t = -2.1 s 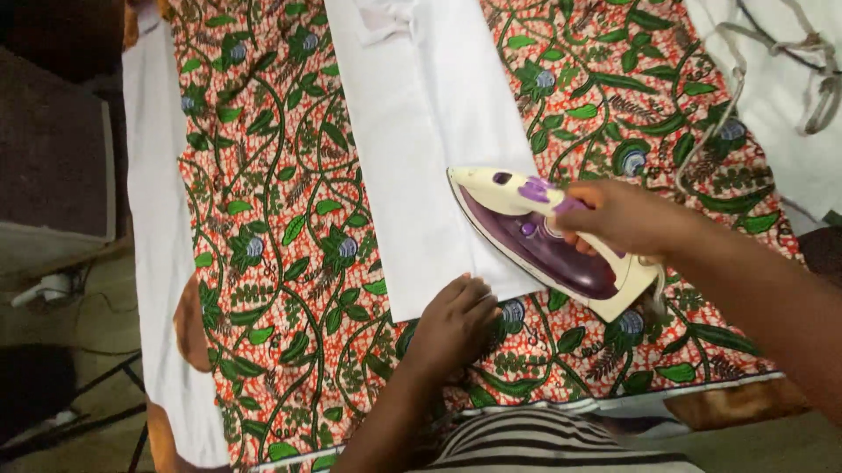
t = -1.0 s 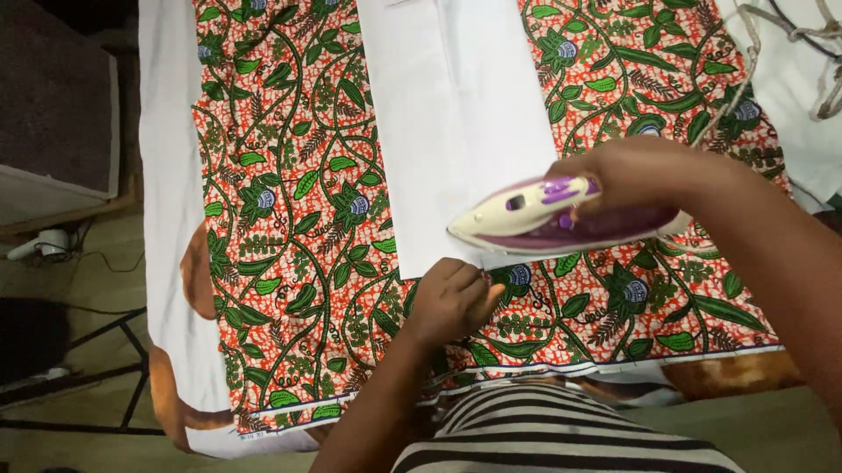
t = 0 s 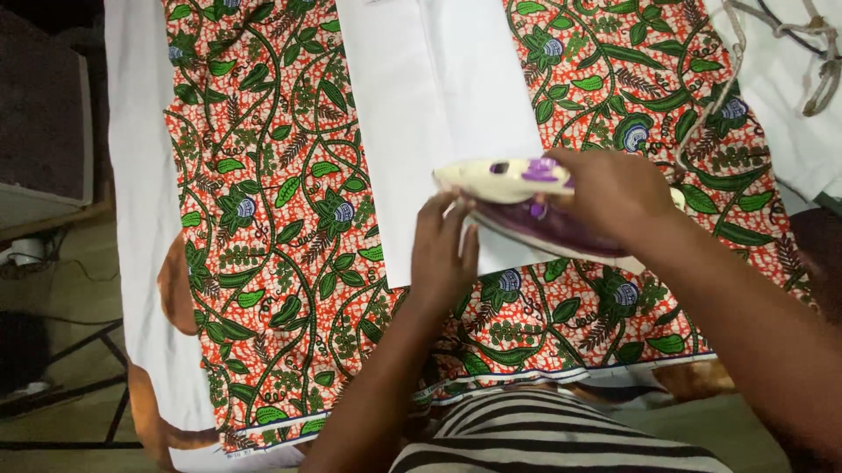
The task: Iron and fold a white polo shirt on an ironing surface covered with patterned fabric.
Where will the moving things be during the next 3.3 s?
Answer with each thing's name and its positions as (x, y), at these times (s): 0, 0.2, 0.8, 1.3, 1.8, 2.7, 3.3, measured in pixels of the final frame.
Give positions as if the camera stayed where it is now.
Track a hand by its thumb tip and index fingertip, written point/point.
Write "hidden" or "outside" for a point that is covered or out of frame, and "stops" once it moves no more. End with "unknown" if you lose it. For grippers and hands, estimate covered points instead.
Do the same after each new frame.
cream and purple steam iron: (553, 210) (547, 181) (513, 136) (484, 74) (477, 77) (510, 61) outside
left hand: (473, 224)/(469, 206) (497, 219)/(466, 178) (500, 234)/(470, 190) (502, 236)/(472, 192) (503, 238)/(471, 191) (452, 83)/(453, 40) (464, 62)/(449, 20)
right hand: (547, 204)/(550, 153) (542, 166)/(568, 116) (510, 113)/(509, 105) (469, 23)/(474, 31) (464, 32)/(466, 37) (510, 17)/(522, 20) outside

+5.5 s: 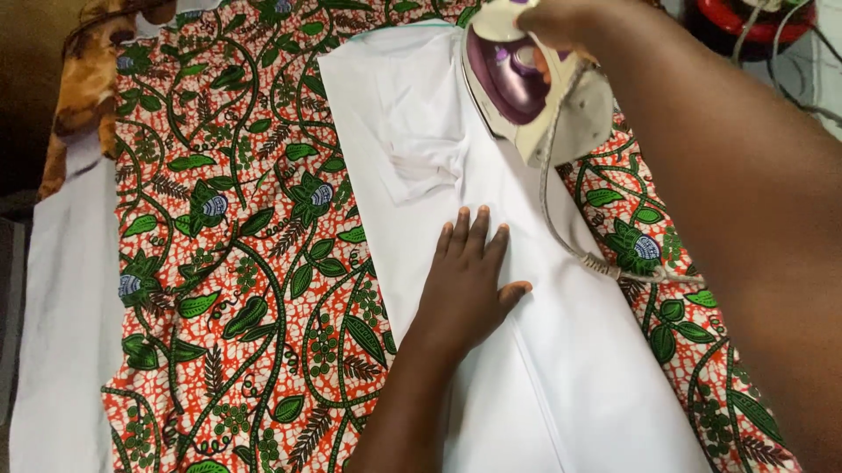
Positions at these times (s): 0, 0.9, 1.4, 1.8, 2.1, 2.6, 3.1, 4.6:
cream and purple steam iron: (529, 79) (527, 74) (553, 151) (534, 118) (524, 91) (557, 167) (523, 88) (598, 214)
left hand: (528, 286)/(500, 224) (525, 289)/(499, 227) (526, 290)/(498, 227) (523, 291)/(497, 228) (525, 289)/(499, 225) (524, 295)/(498, 230) (526, 294)/(498, 229) (569, 445)/(542, 363)
right hand: (516, 18)/(524, 33) (514, 14)/(525, 25) (539, 98)/(543, 104) (519, 68)/(524, 71) (506, 40)/(514, 51) (543, 122)/(563, 90) (510, 38)/(531, 54) (608, 214)/(581, 153)

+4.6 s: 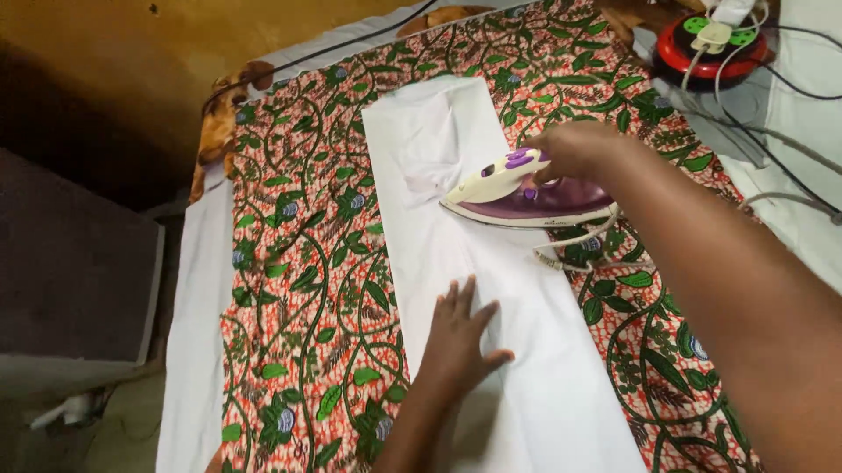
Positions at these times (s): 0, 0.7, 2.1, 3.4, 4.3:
cream and purple steam iron: (533, 192) (560, 301) (607, 470) outside outside
left hand: (510, 360)/(493, 301) outside/(497, 426) outside outside (538, 344)/(527, 303)
right hand: (535, 189)/(520, 149) (570, 297)/(536, 270) outside/(592, 427) outside/(596, 471) outside/(654, 462)

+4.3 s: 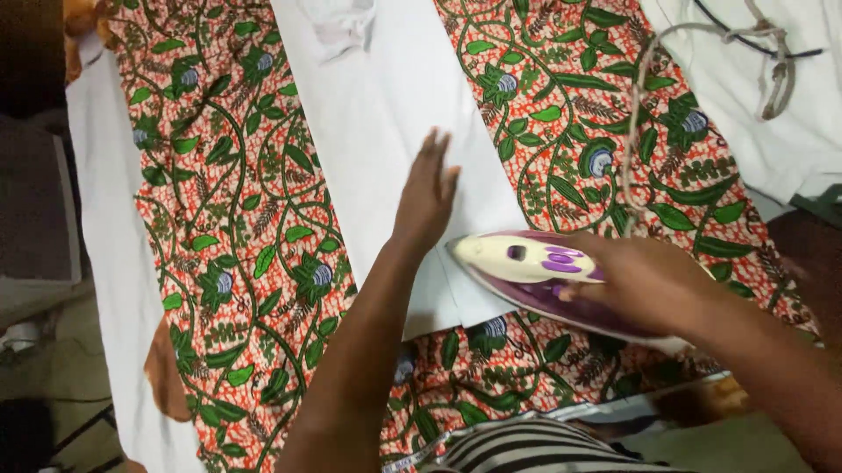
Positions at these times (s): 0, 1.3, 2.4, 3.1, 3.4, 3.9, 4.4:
cream and purple steam iron: (572, 282) (508, 163) (473, 51) (468, 52) (465, 54) (461, 15) outside
white polo shirt: (391, 137) (391, 137) (391, 137) (398, 128) (397, 132) (394, 115) (386, 104)
left hand: (456, 168)/(445, 134) (406, 113)/(392, 98) (344, 13)/outside (404, 16)/outside (383, 22)/(379, 16) (373, 32)/(365, 21) (372, 41)/(364, 19)
right hand: (563, 296)/(554, 243) (518, 155)/(528, 121) (469, 50)/(473, 28) (469, 54)/(474, 24) (464, 53)/(469, 25) outside (460, 6)/outside

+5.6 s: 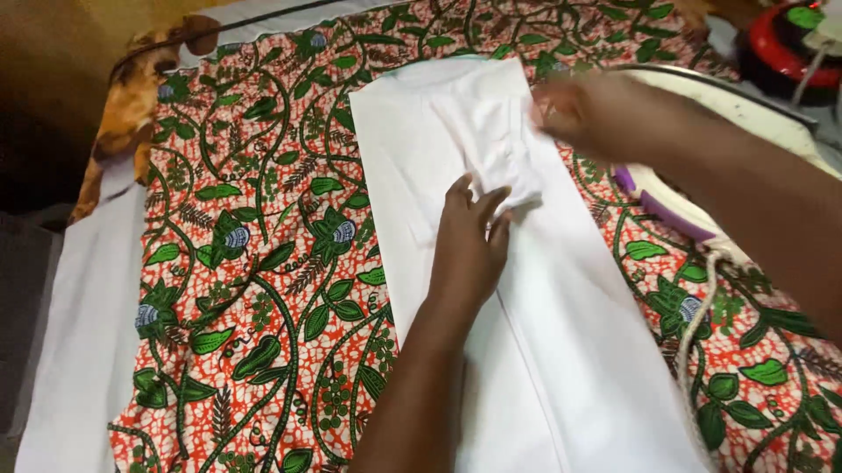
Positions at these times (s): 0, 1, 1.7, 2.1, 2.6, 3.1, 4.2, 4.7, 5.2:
cream and purple steam iron: (710, 171) (576, 160) (520, 137) (549, 171) (522, 141) (555, 164) (501, 143) (556, 176) (523, 133)
left hand: (508, 215)/(506, 190) (489, 198)/(484, 204) (486, 201)/(481, 203) (484, 201)/(481, 203) (485, 209)/(483, 204) (485, 215)/(487, 211) (483, 216)/(483, 210) (481, 214)/(481, 210) (487, 221)/(487, 203)
right hand: (540, 124)/(540, 99) (577, 122)/(557, 90) (512, 102)/(518, 95) (547, 135)/(550, 123) (520, 112)/(518, 66) (543, 130)/(546, 103) (496, 115)/(502, 68) (553, 143)/(559, 114) (518, 97)/(528, 80)

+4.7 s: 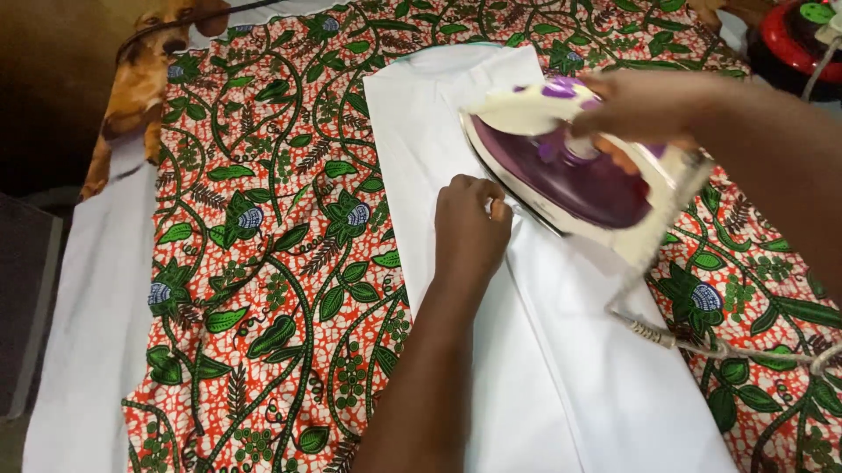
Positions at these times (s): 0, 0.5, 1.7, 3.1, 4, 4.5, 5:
cream and purple steam iron: (581, 163) (552, 120) outside outside outside hidden hidden
white polo shirt: (520, 273) (520, 274) (545, 290) (557, 444) outside outside outside
left hand: (500, 203)/(499, 199) (505, 210)/(505, 192) (508, 213)/(504, 203) outside outside outside outside
right hand: (573, 134)/(577, 106) (538, 88)/(546, 73) (767, 209)/(735, 145) outside outside outside outside

